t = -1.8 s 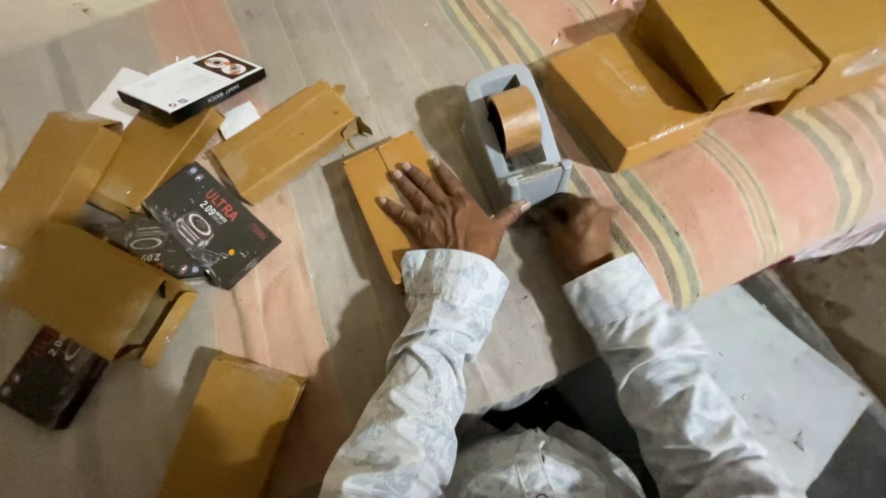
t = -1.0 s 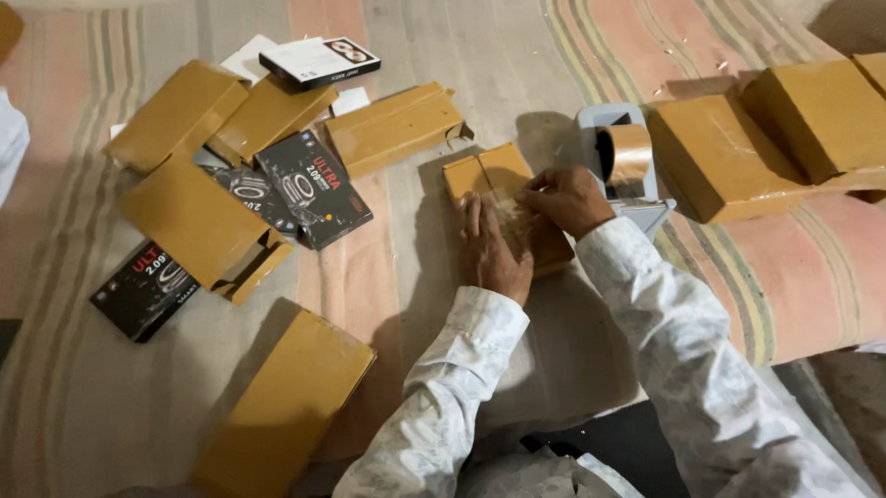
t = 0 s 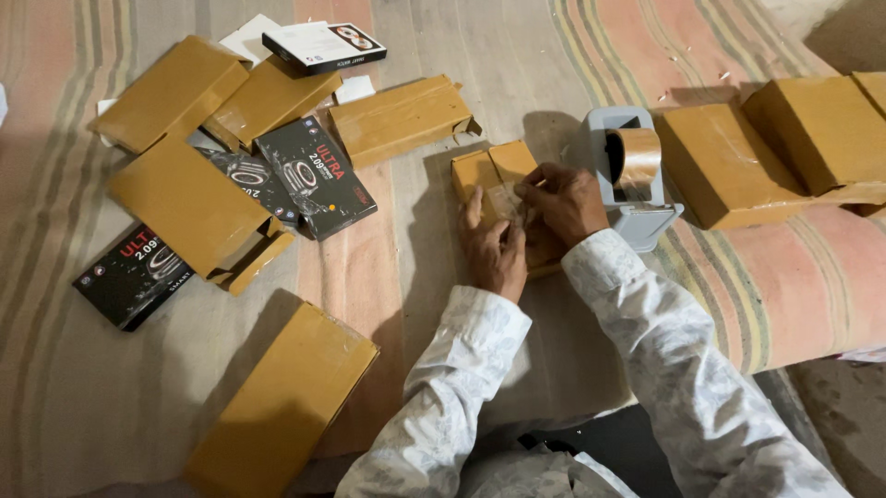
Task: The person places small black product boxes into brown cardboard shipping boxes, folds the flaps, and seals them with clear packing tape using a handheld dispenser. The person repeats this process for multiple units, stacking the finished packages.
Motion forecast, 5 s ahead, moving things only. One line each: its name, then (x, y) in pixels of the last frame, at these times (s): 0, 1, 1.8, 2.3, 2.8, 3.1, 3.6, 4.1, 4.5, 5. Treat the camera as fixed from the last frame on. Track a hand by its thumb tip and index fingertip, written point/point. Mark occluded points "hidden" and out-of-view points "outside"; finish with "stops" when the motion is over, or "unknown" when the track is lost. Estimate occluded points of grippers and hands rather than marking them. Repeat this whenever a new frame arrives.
brown cardboard shipping box: (507, 210) (507, 207) (508, 217) (510, 238) (521, 241) (513, 257) (485, 265) (474, 267) (478, 269) (521, 221)
left hand: (517, 225)/(513, 224) (523, 226)/(512, 244) (497, 167)/(490, 151) (439, 200)/(440, 185) (527, 191)/(515, 176) (478, 225)/(445, 226) (464, 222)/(445, 228) (461, 234)/(422, 222) (427, 239)/(400, 237) (451, 229)/(428, 183)
right hand: (523, 190)/(526, 190) (512, 191)/(552, 166) (500, 254)/(513, 208) (455, 213)/(458, 175) (502, 281)/(543, 226) (535, 242)/(570, 203) (504, 222)/(522, 215) (507, 224)/(509, 220) (542, 221)/(544, 220) (616, 213)/(602, 197)

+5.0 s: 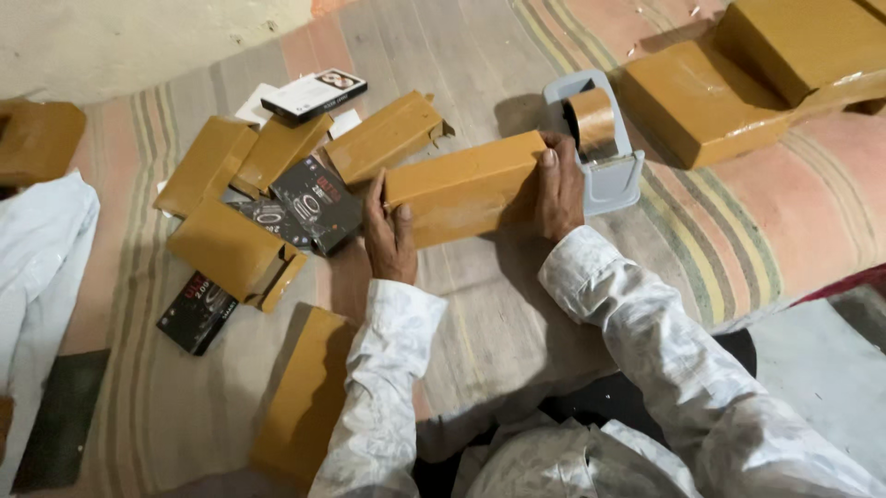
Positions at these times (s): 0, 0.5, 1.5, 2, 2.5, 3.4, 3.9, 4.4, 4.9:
brown cardboard shipping box: (468, 190) (491, 231) (500, 244) (499, 252) (496, 250) (505, 207) (484, 215) (487, 219) (488, 225)
left hand: (404, 211)/(381, 177) (450, 249)/(440, 224) (433, 255)/(423, 233) (451, 263)/(437, 245) (425, 229)/(436, 229) (465, 236)/(406, 234) (473, 214)/(428, 191) (468, 206)/(444, 199) (458, 202)/(451, 203)
right hand: (552, 161)/(543, 149) (515, 267)/(514, 221) (449, 225)/(462, 216) (492, 224)/(518, 238) (540, 182)/(545, 184) (491, 252)/(510, 235) (488, 212)/(533, 159) (484, 208)/(536, 184) (522, 193)/(528, 189)

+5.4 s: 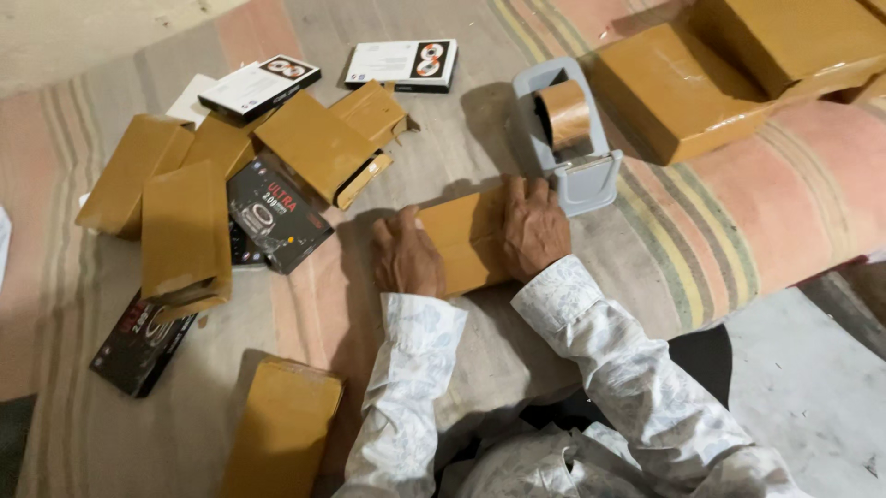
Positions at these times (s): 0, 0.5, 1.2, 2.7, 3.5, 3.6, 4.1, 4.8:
brown cardboard shipping box: (468, 242) (556, 300) (696, 60) (709, 64) stops
brown cardboard shipping box: (320, 147) (320, 147) (320, 147) (332, 158) (379, 175) (412, 203) (477, 270) (509, 319)
left hand: (420, 225)/(414, 208) (366, 269)/(375, 247) (417, 260)/(418, 266) (394, 214)/(397, 151) (450, 213)/(401, 104) (478, 225)/(404, 126) (537, 280)/(417, 205) (462, 271)/(477, 228)
right hand: (510, 207)/(510, 170) (627, 278)/(628, 245) (774, 54)/(807, 110) (512, 289)/(523, 276) (516, 285)/(525, 270) (532, 272)/(532, 247) (550, 191)/(532, 221) (577, 241)/(576, 236)

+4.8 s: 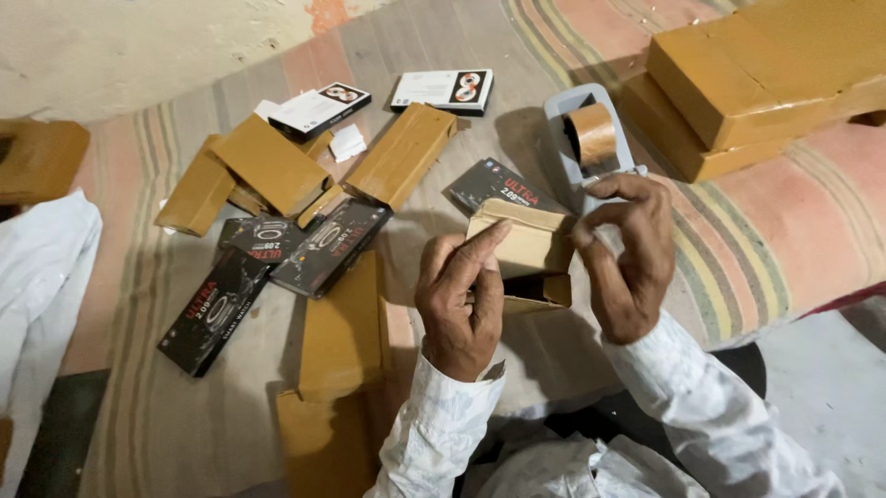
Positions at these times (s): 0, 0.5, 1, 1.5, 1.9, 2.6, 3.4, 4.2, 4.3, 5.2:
brown cardboard shipping box: (518, 273) (533, 269) (489, 284) (471, 287) (468, 282) (489, 275) (474, 280) (474, 264) (474, 263) (482, 254)
black ULTRA smartwatch box: (501, 194) (501, 194) (501, 194) (492, 211) (575, 226) (596, 219) (499, 205) (471, 242) (472, 247) hidden
left hand: (486, 255)/(499, 217) (498, 264)/(512, 223) (446, 285)/(456, 240) (430, 289)/(439, 250) (423, 281)/(435, 243) (434, 282)/(461, 228) (418, 246)/(446, 230) (442, 237)/(427, 213) (446, 241)/(431, 220) (445, 235)/(453, 216)
right hand: (585, 228)/(586, 228) (551, 309)/(552, 286) (606, 245)/(591, 236) (511, 218)/(513, 177) (599, 223)/(608, 225) (587, 267)/(604, 230) (560, 220)/(578, 159) (518, 253)/(500, 231) (515, 246)/(507, 230) (514, 221)/(498, 210)

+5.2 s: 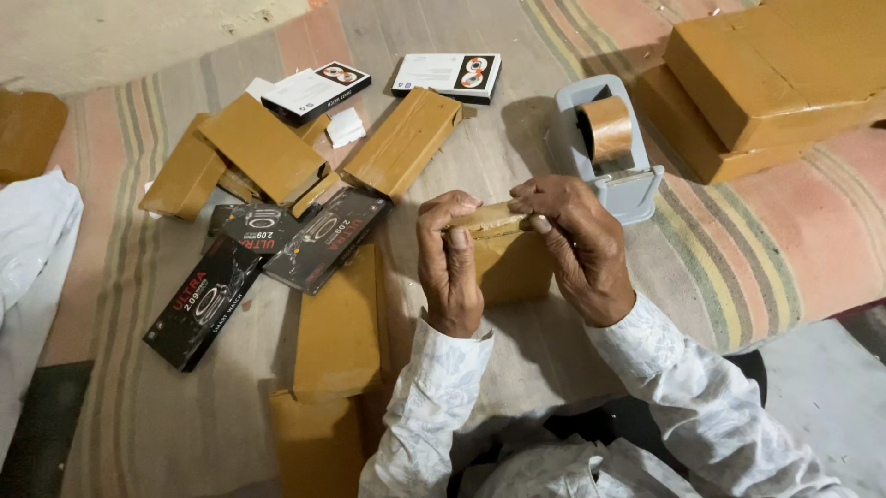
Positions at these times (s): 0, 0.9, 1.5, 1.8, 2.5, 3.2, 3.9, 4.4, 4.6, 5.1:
brown cardboard shipping box: (501, 253) (514, 219) (488, 235) (483, 232) (481, 238) (481, 238) (469, 265) (467, 262) (471, 267) (486, 236)
strip of clear tape: hidden hidden hidden (606, 161) (622, 182) (618, 208) (537, 278) (528, 284) (532, 283) (519, 205)
left hand: (458, 229)/(468, 209) (581, 230)/(486, 180) (572, 248)/(553, 191) (599, 224)/(547, 190) (588, 212)/(543, 195) (592, 219)/(547, 196) (534, 308)/(502, 231) (538, 321)/(508, 228) (513, 338)/(493, 226) (536, 254)/(442, 192)
right hand: (534, 217)/(517, 204) (573, 308)/(592, 195) (683, 152)/(684, 144) (619, 148)/(631, 165) (635, 188)/(638, 202) (615, 214)/(618, 225) (547, 284)/(561, 217) (526, 281)/(561, 218) (564, 270)/(602, 236) (527, 252)/(578, 177)

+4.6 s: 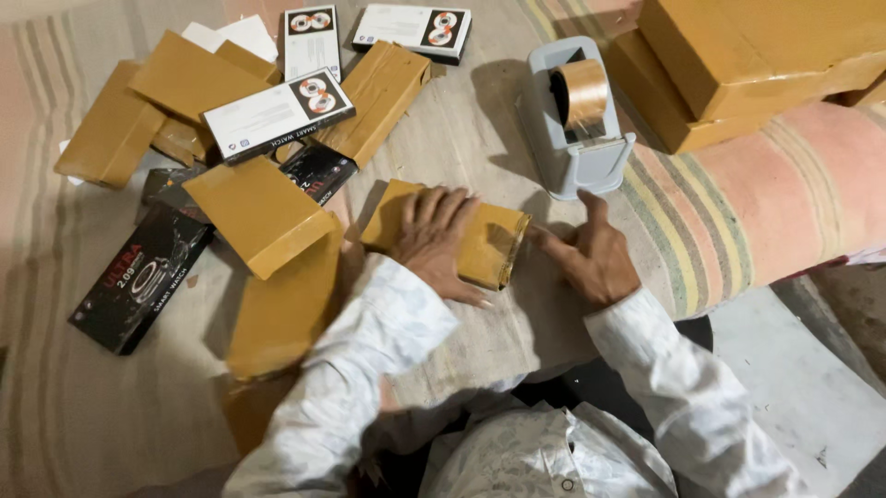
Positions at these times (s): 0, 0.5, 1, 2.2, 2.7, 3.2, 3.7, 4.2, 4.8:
brown cardboard shipping box: (446, 232) (468, 197) (467, 192) (454, 219) (477, 212) (460, 226) (444, 241) (445, 213) (442, 217)
strip of clear tape: (509, 249) (503, 164) (482, 163) hidden hidden hidden hidden hidden hidden
left hand: (489, 306)/(470, 189) (519, 217)/(421, 145) (480, 175)/(426, 141) (406, 193)/(412, 187) (527, 218)/(506, 156) (415, 189)/(407, 184) (378, 204)/(376, 210) (467, 241)/(423, 173) (461, 235)/(422, 187)
right hand: (542, 235)/(579, 201) (511, 214)/(565, 135) (496, 197)/(501, 111) (457, 185)/(471, 182) (504, 196)/(474, 191) (427, 195)/(429, 198) (510, 184)/(503, 194) (456, 246)/(455, 172) (461, 239)/(460, 182)

